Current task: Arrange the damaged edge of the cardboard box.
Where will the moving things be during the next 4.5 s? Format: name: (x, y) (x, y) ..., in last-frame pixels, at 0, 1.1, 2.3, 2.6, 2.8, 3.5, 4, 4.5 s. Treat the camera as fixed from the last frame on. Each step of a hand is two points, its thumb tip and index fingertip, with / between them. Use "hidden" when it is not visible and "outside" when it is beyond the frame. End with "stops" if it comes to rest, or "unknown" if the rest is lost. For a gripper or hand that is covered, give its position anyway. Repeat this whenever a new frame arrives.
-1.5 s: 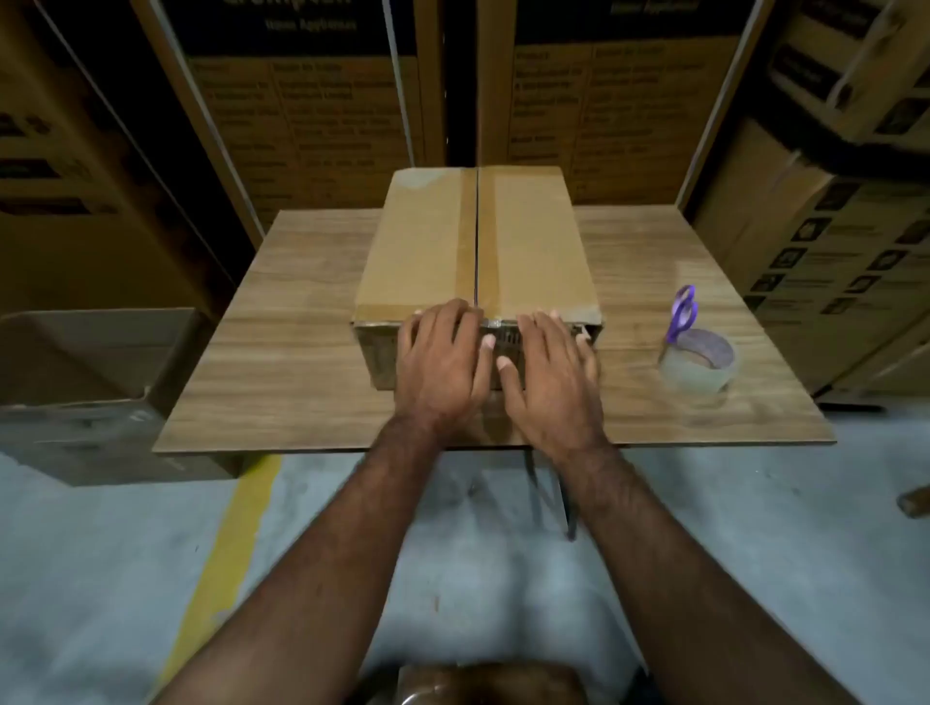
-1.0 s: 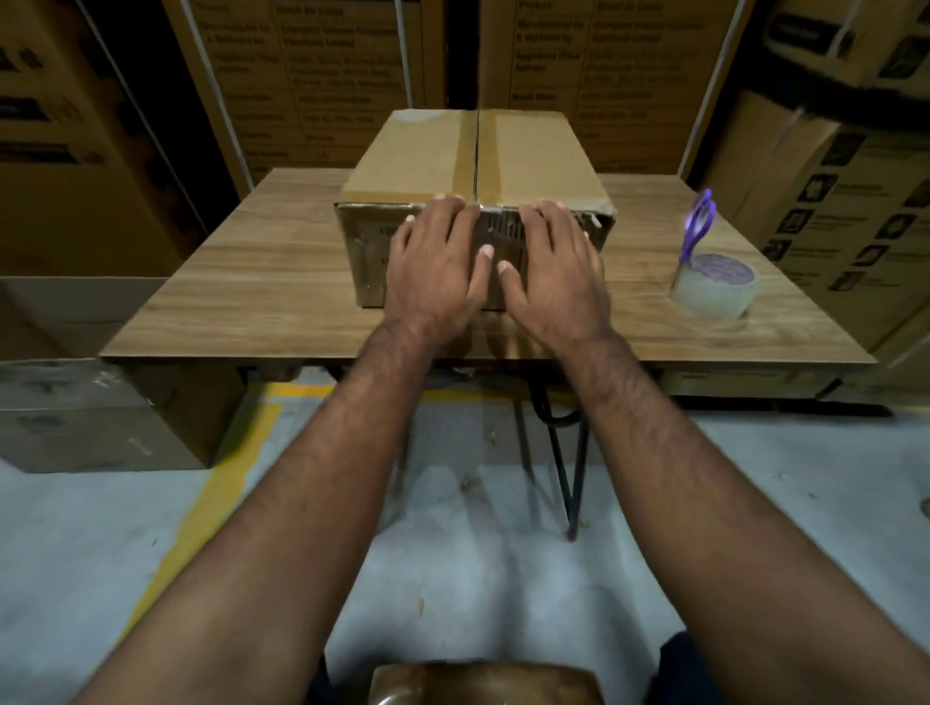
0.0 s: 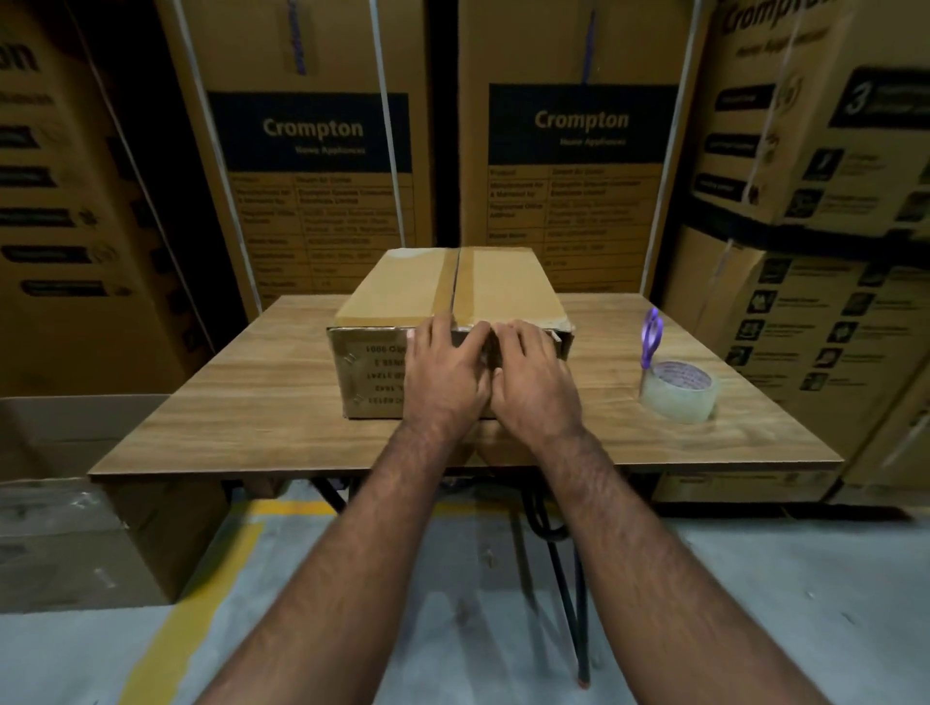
damaged cardboard box: (452, 320) (433, 324) (439, 328) stops
left hand: (493, 363)/(483, 325) (437, 376)/(428, 331) (434, 372)/(426, 332) (427, 368)/(428, 335) (429, 367)/(428, 335) stops
right hand: (494, 369)/(498, 323) (484, 361)/(475, 316) (481, 355)/(475, 321) (482, 352)/(475, 321) (480, 353)/(477, 323) (464, 358)/(477, 327) (466, 341)/(478, 332) (461, 353)/(476, 330)

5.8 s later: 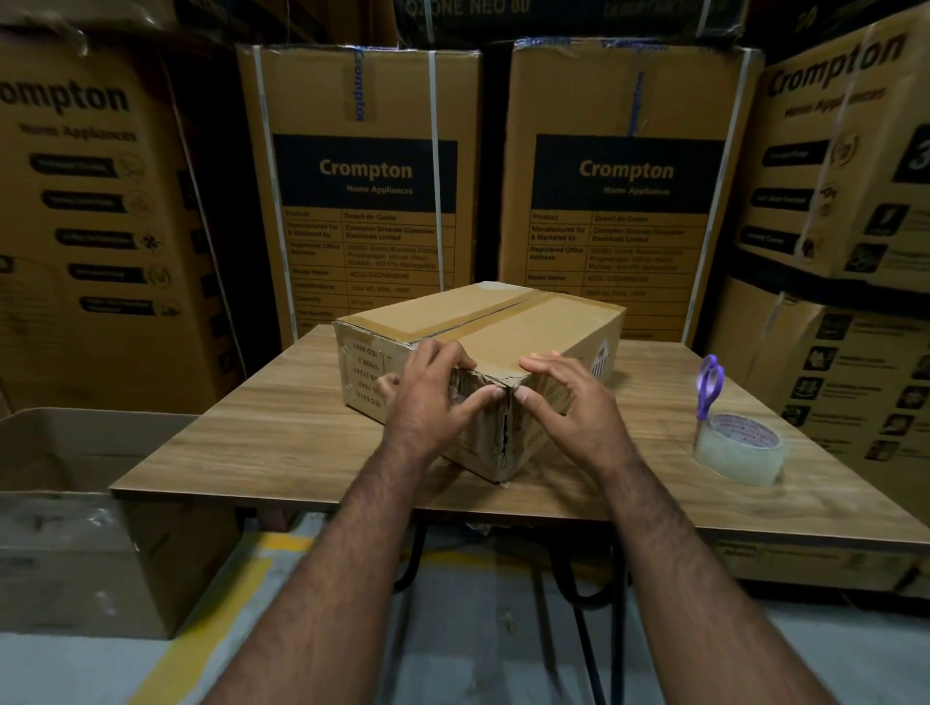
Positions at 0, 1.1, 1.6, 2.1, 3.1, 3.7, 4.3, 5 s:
left hand: (498, 385)/(471, 364) (492, 415)/(471, 366) (510, 415)/(474, 368) (518, 405)/(474, 370) (506, 401)/(475, 369) (522, 403)/(478, 370) (520, 419)/(477, 370) (520, 386)/(477, 368)
right hand: (520, 391)/(524, 359) (474, 472)/(518, 411) (498, 441)/(509, 422) (508, 428)/(515, 432) (504, 381)/(517, 379) (501, 438)/(515, 430) (507, 436)/(528, 429) (509, 433)/(524, 444)

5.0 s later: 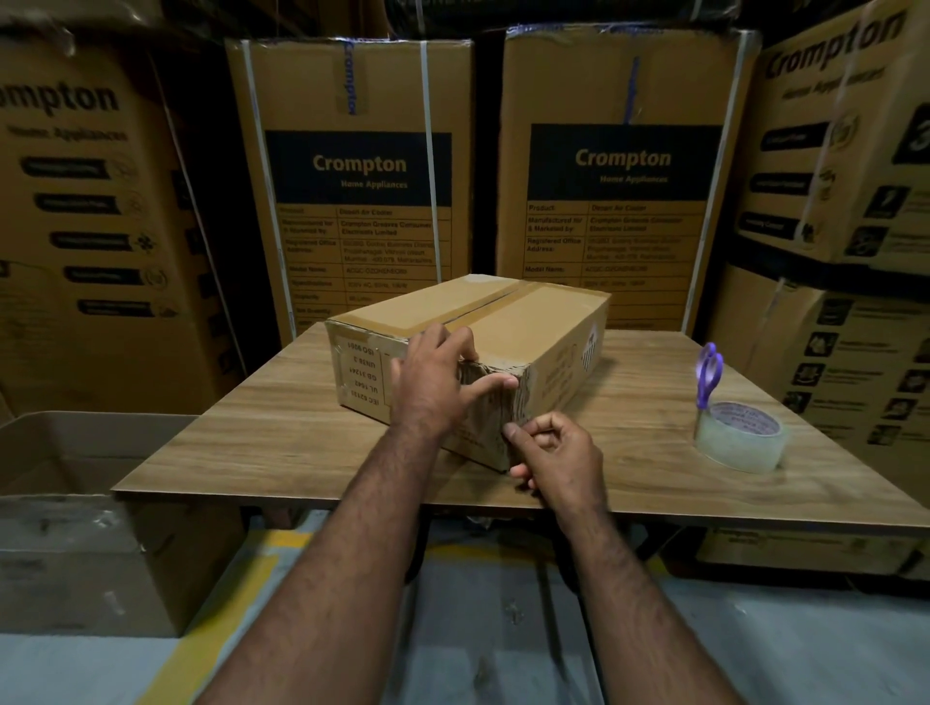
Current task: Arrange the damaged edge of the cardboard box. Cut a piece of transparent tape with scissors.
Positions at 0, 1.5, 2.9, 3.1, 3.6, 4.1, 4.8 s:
roll of transparent tape: (741, 436) (665, 423) (640, 423) (642, 422) (649, 424) (638, 451) (630, 602)
purple-handled scissors: (708, 382) (693, 358) (727, 417) (723, 443) (781, 487) stops
left hand: (518, 379)/(474, 362) (668, 394)/(632, 389) (662, 391)/(655, 389) (659, 390)/(655, 389) (670, 377)/(662, 392) (666, 377)/(649, 397) (663, 534)/(654, 560)
right hand: (509, 427)/(524, 437) (692, 421)/(686, 411) (703, 430)/(710, 410) (708, 447)/(706, 438) (690, 432)/(692, 404) (648, 392)/(656, 391) (635, 451)/(647, 458)

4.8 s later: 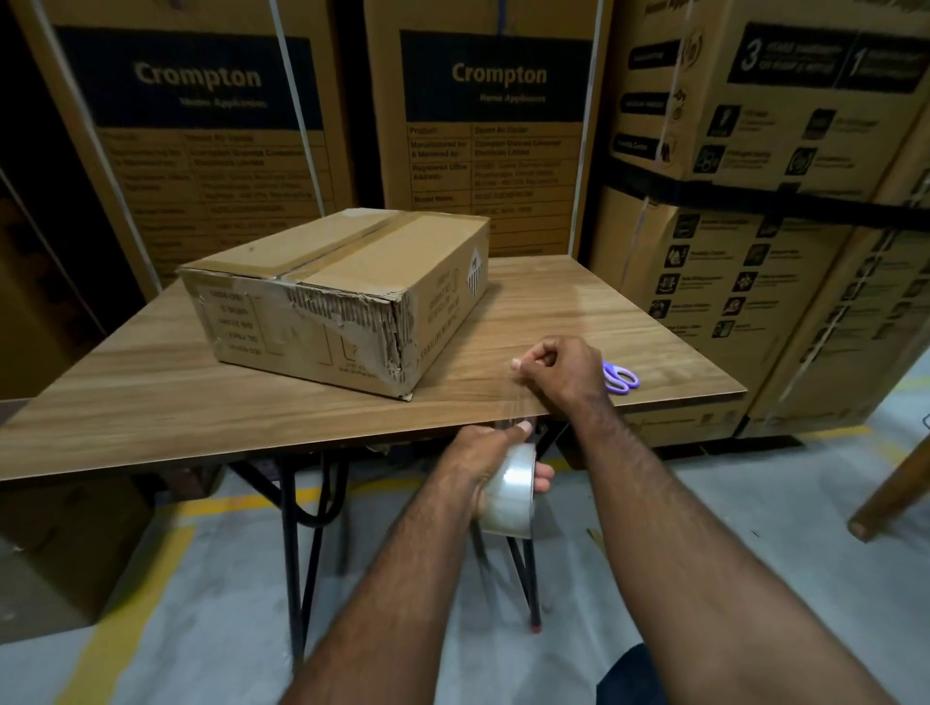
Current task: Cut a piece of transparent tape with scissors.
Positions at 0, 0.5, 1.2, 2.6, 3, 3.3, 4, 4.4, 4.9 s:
roll of transparent tape: (509, 490) (516, 488) (520, 489) (516, 508) (515, 506) (515, 506) (513, 506) (515, 507) (509, 512)
purple-handled scissors: (613, 376) (613, 376) (582, 378) (573, 473) (563, 457) (558, 457) (567, 460) (561, 461) (546, 458)
left hand: (537, 431)/(532, 454) (534, 429)/(534, 445) (532, 431)/(528, 445) (521, 456)/(524, 460) (522, 455)/(528, 458) (518, 461)/(529, 463) (526, 454)/(528, 459) (516, 456)/(529, 461) (513, 455)/(527, 462)
right hand: (516, 365)/(526, 369) (504, 373)/(528, 338) (593, 382)/(591, 375) (584, 473)/(570, 465) (577, 445)/(560, 452) (572, 447)/(558, 453) (573, 458)/(565, 465) (574, 459)/(559, 460) (560, 455)/(546, 457)

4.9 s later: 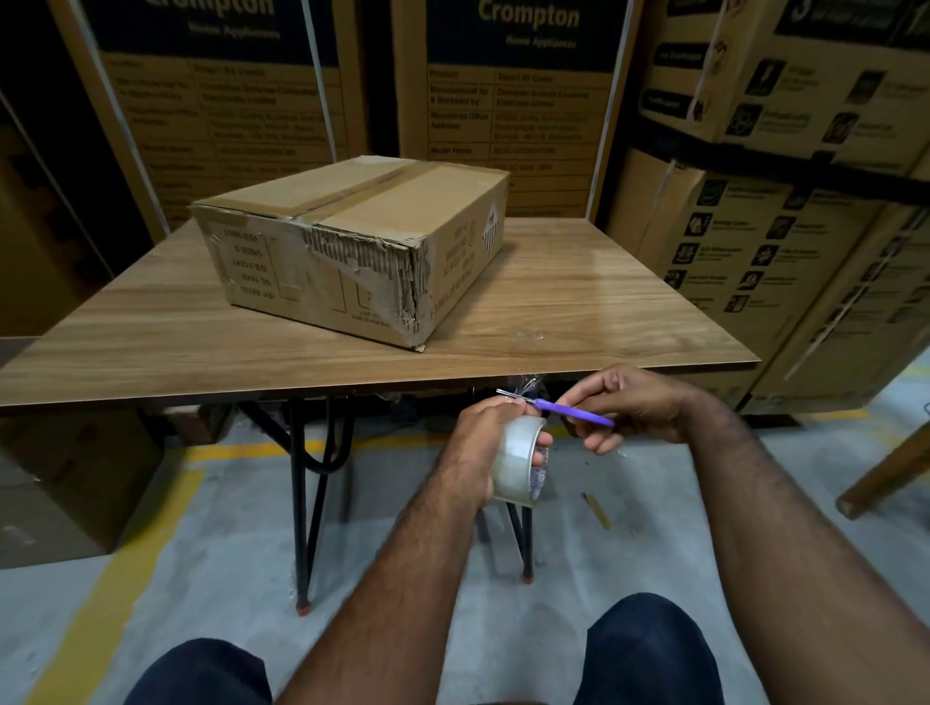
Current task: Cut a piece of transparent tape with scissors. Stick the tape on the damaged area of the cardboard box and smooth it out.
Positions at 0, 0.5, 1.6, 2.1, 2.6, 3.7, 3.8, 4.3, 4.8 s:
roll of transparent tape: (519, 461) (506, 474) (462, 421) (553, 317) (617, 298) stops
purple-handled scissors: (559, 410) (563, 436) (507, 376) (612, 263) (592, 256) (581, 258) stops
cut piece of transparent tape: (529, 365) (529, 365) (529, 365) (529, 365) (529, 365) (533, 362) (531, 361) (472, 284) (418, 287)
left hand: (524, 408)/(538, 416) (516, 423)/(529, 428) (434, 366)/(455, 349) (531, 282)/(539, 249) (519, 310)/(526, 313) (527, 331)/(539, 329) (524, 328)/(537, 325) (470, 242)/(489, 190) (412, 225)/(422, 193)
right hand: (570, 411)/(556, 413) (572, 438)/(558, 440) (531, 371)/(520, 345) (543, 342)/(602, 233) (596, 331)/(580, 256) (560, 344)/(558, 318) (532, 351)/(531, 339) (478, 288)/(477, 293) (417, 262)/(413, 274)

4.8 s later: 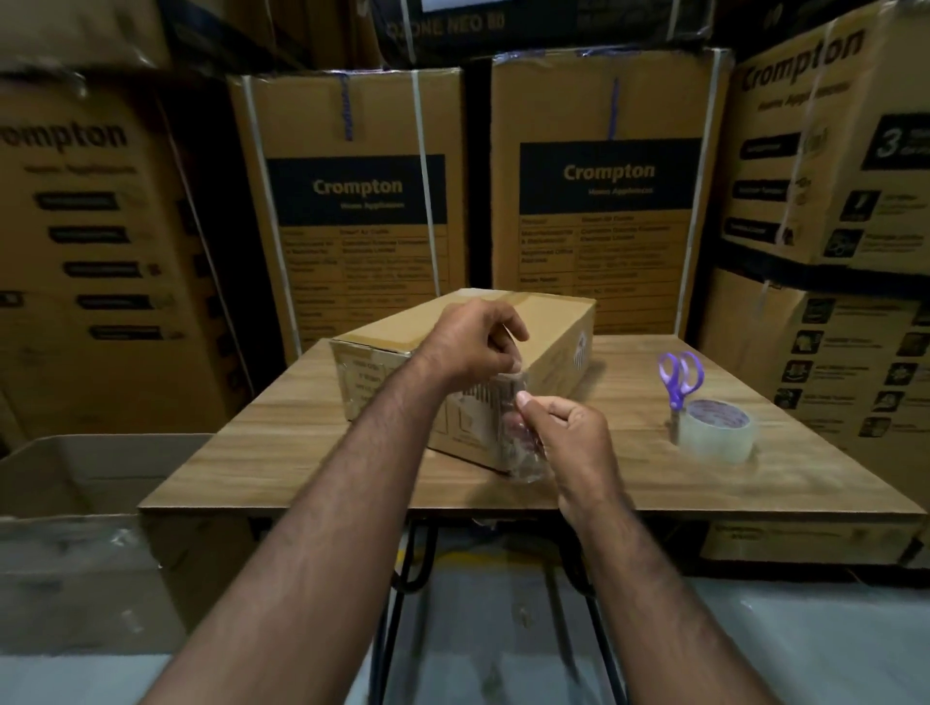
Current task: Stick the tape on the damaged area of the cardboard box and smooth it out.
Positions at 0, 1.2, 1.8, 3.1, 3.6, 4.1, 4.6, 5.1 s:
left hand: (515, 363)/(524, 337) (517, 368)/(517, 340) (508, 382)/(498, 366) (518, 359)/(520, 348) (515, 370)/(519, 352) (513, 385)/(506, 379) stops
right hand: (518, 396)/(514, 405) (520, 392)/(515, 399) (514, 399)/(515, 399) (516, 398)/(516, 403) (511, 401)/(515, 406) (509, 401)/(539, 395) (503, 429)/(520, 436) (499, 429)/(532, 437)

